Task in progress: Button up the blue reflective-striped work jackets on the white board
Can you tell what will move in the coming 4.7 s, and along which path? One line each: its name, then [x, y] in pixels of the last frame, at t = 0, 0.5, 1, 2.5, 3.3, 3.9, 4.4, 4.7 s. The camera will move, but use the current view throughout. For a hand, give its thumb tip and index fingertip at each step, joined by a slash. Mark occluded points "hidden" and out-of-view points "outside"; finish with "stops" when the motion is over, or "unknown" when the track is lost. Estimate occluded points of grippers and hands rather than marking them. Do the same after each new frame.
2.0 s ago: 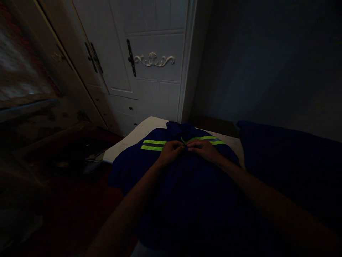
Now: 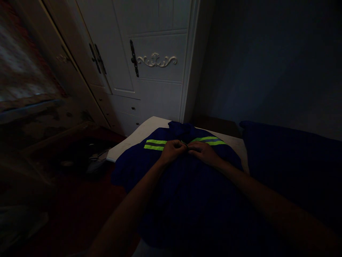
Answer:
left hand: [186, 147]/[185, 149] [187, 147]/[187, 148] [186, 148]/[185, 152] [191, 153]/[190, 146] [178, 148]/[178, 146] [174, 125]/[166, 123] [163, 128]/[163, 130] [169, 125]/[169, 114]
right hand: [189, 152]/[186, 149] [190, 150]/[187, 150] [190, 150]/[187, 152] [189, 146]/[187, 147] [205, 133]/[199, 131] [196, 119]/[197, 118] [202, 120]/[200, 119] [212, 118]/[212, 122]

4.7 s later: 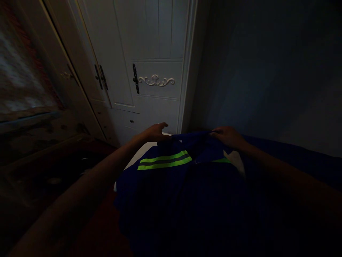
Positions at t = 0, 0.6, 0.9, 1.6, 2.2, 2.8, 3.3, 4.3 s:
blue work jacket with reflective stripes: [190, 196] [200, 206] [200, 211] [200, 208] [193, 209] [191, 206] [196, 208] [192, 208]
left hand: [169, 139]/[169, 128] [181, 149]/[174, 149] [177, 152]/[175, 153] [166, 136]/[166, 131] [183, 150]/[175, 146] [166, 147]/[160, 143] [166, 136]/[168, 133] [169, 143]/[169, 142]
right hand: [209, 133]/[209, 136] [233, 122]/[232, 125] [240, 126]/[230, 123] [239, 130]/[237, 134] [203, 155]/[206, 153] [206, 133]/[198, 131] [217, 129]/[210, 125] [205, 137]/[210, 138]

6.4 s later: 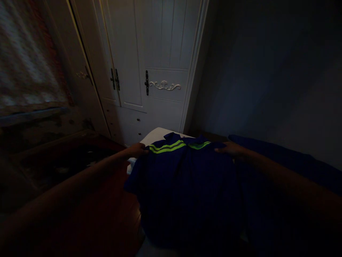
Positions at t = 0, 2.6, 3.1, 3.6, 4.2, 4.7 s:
blue work jacket with reflective stripes: [187, 187] [186, 183] [183, 183] [185, 172] [182, 174] [180, 174]
left hand: [148, 152]/[144, 153] [123, 202]/[121, 199] [187, 154]/[184, 145] [191, 145]/[188, 141] [191, 143]/[189, 143] [191, 145]/[187, 140]
right hand: [214, 152]/[214, 151] [268, 124]/[282, 135] unknown

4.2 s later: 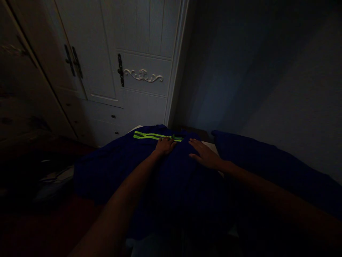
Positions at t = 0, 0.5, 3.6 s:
left hand: [177, 142]/[174, 142] [177, 144]/[172, 139] [167, 160]/[175, 154]
right hand: [189, 155]/[188, 143] [192, 139]/[194, 138] unknown

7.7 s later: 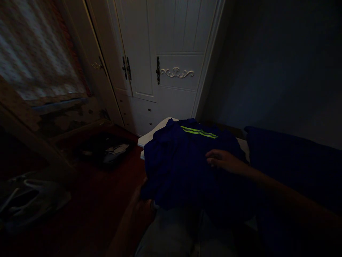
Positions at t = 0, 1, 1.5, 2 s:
right hand: [206, 158]/[205, 157] [164, 134]/[163, 131] [166, 133]/[167, 130] [167, 131]/[168, 129]

